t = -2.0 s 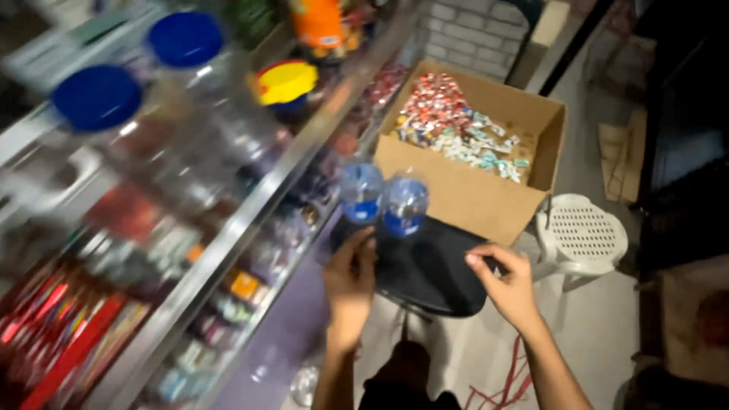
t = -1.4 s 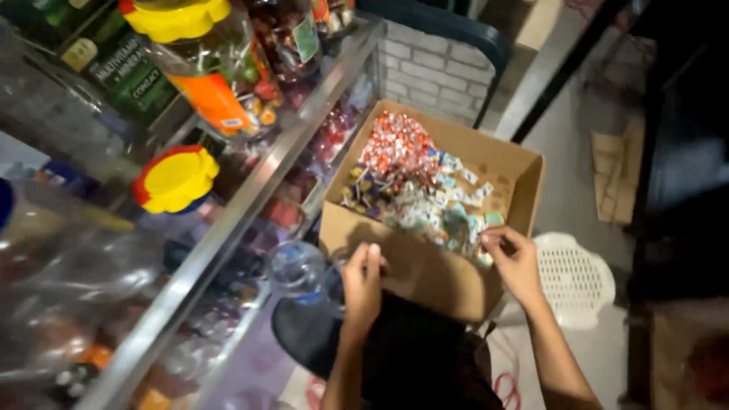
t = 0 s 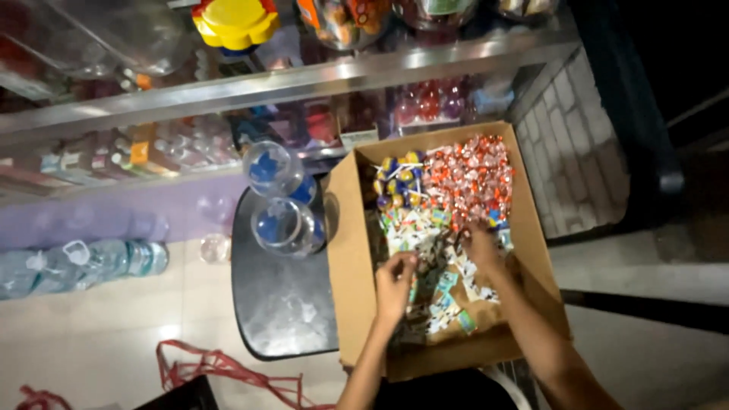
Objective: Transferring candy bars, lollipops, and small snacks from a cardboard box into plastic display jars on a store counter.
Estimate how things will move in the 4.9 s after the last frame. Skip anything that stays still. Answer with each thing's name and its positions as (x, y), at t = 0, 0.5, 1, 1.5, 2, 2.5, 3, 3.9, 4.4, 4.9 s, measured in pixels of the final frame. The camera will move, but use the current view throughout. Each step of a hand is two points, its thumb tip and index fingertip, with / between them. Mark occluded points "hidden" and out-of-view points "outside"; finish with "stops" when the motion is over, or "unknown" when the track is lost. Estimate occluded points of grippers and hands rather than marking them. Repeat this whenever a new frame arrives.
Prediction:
handful of brown wrapped candies: hidden hidden hidden hidden (502, 274) (501, 268) (523, 257) hidden hidden (495, 261)
left hand: (413, 259)/(417, 258) (426, 264)/(428, 259) (480, 314)/(476, 304) (461, 267)/(462, 248) (458, 268)/(458, 264) (503, 269)/(497, 261) (442, 274)/(439, 264) (454, 249)/(459, 234) (469, 249)/(471, 231) (474, 245)/(479, 232)
right hand: (465, 231)/(466, 228) (507, 239)/(502, 235) (477, 266)/(482, 259) (491, 266)/(485, 263) (504, 278)/(496, 266) (512, 246)/(484, 251) (520, 248)/(507, 234) (461, 256)/(463, 248) (492, 252)/(492, 247) (493, 248)/(490, 246)

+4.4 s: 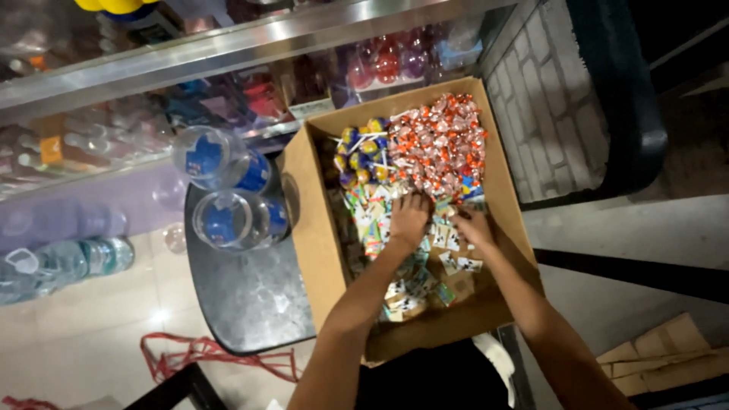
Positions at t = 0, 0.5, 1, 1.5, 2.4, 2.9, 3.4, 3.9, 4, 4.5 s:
handful of brown wrapped candies: hidden (455, 226) (470, 224) (466, 224) (417, 220) (421, 185) (400, 211) (414, 166) hidden hidden
left hand: (427, 217)/(429, 197) (432, 212)/(436, 198) (402, 200)/(400, 173) (404, 192)/(398, 183) (408, 204)/(417, 201) (422, 174)/(419, 169) (392, 195)/(390, 188) (409, 138)/(413, 143) (432, 98)/(428, 81) outside
right hand: (452, 217)/(453, 212) (452, 213)/(449, 212) (468, 206)/(468, 209) (465, 207)/(463, 209) (423, 227)/(422, 208) (479, 155)/(472, 159) (412, 190)/(423, 184) (419, 172)/(415, 162) (471, 102)/(453, 98) outside

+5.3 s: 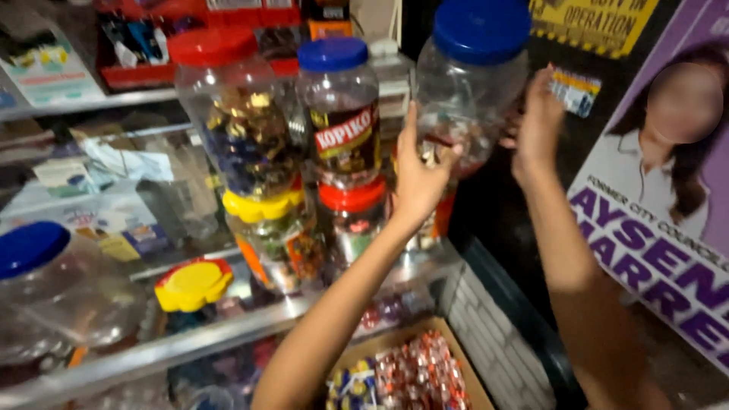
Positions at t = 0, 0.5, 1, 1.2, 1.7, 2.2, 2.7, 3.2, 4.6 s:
clear plastic jar with blue lid: (468, 89) (444, 357) outside outside outside hidden hidden hidden hidden
yellow flower-shaped lid with red handle: (426, 191) (426, 191) (423, 183) (422, 180) (419, 172) (409, 169) (410, 170) stops
left hand: (460, 150)/(411, 103) (437, 398)/(405, 353) outside outside (410, 236)/(404, 241) (425, 193)/(379, 168) (428, 198)/(376, 172) (431, 198)/(377, 175) (436, 199)/(380, 172)
right hand: (548, 71)/(528, 110) (487, 338)/(484, 357) outside outside (430, 195)/(444, 186) (394, 153)/(431, 148) (393, 159)/(414, 152) (397, 153)/(415, 144) (413, 151)/(428, 140)

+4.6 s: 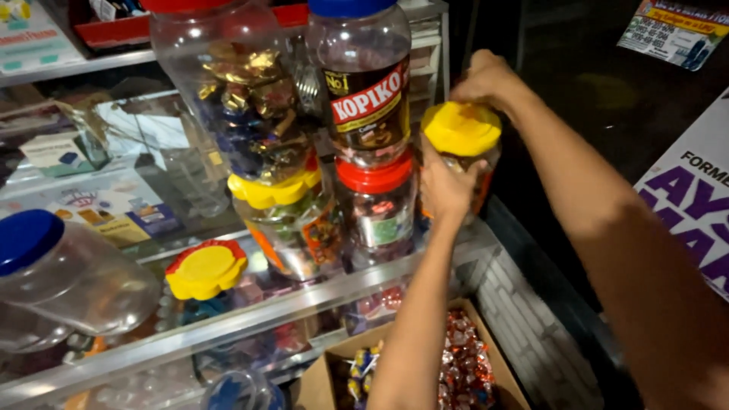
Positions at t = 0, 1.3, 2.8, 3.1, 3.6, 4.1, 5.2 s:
yellow flower-shaped lid with red handle: (461, 128) (459, 123) (470, 99) (462, 113) (452, 123) (458, 120) (459, 120)
left hand: (483, 164)/(416, 130) (477, 168)/(413, 131) (489, 145)/(416, 109) (484, 148)/(413, 121) (491, 147)/(411, 123) (469, 142)/(412, 126) (455, 147)/(415, 127)
right hand: (454, 102)/(471, 88) (473, 95)/(471, 91) (471, 56)/(476, 68) (458, 73)/(462, 72) (447, 83)/(455, 85) (469, 99)/(461, 79) (475, 102)/(451, 80)

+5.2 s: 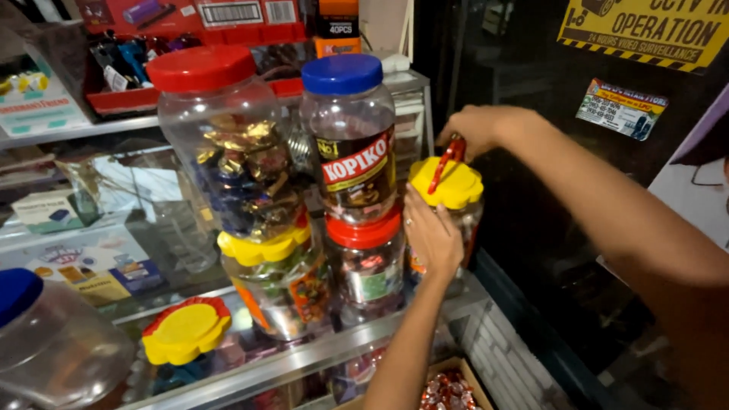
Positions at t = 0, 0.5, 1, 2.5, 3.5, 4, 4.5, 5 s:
Kopiko jar: (351, 153) (351, 153) (351, 153) (351, 153) (351, 153) (351, 153) (352, 151) (402, 322)
blue Kopiko jar lid: (342, 73) (342, 73) (342, 73) (342, 73) (342, 73) (342, 73) (337, 86) (386, 227)
left hand: (443, 205)/(406, 187) (465, 205)/(408, 186) (470, 205)/(411, 180) (467, 211)/(403, 185) (456, 206)/(438, 185) (462, 219)/(436, 186) (398, 176)/(301, 162) (413, 381)/(342, 259)
right hand: (459, 166)/(436, 146) (446, 145)/(447, 133) (456, 158)/(464, 150) (438, 176)/(449, 155) (417, 151)/(425, 147) (407, 103)/(411, 103) (356, 105)/(360, 74) (449, 248)/(439, 222)

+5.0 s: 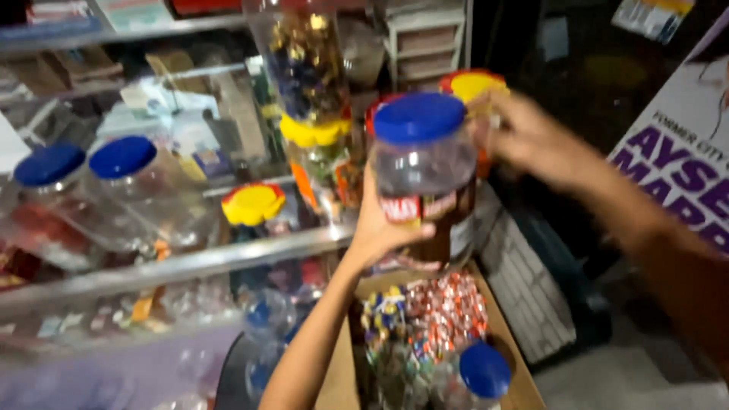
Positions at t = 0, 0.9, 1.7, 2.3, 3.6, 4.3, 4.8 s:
Kopiko jar: (424, 196) (422, 399) (386, 403) outside (394, 389) (395, 391) (409, 396)
blue Kopiko jar lid: (419, 117) (461, 375) (447, 383) (431, 392) (452, 354) (445, 376) (452, 377)
left hand: (427, 227)/(379, 144) outside/(394, 378) outside/(342, 384) outside/(326, 399) outside/(376, 397) (337, 399)/(384, 386) (351, 402)/(397, 388)
right hand: (471, 127)/(467, 112) (460, 400)/(458, 357) outside/(434, 343) outside/(397, 353) (489, 405)/(452, 347) outside/(410, 364) outside/(417, 387)

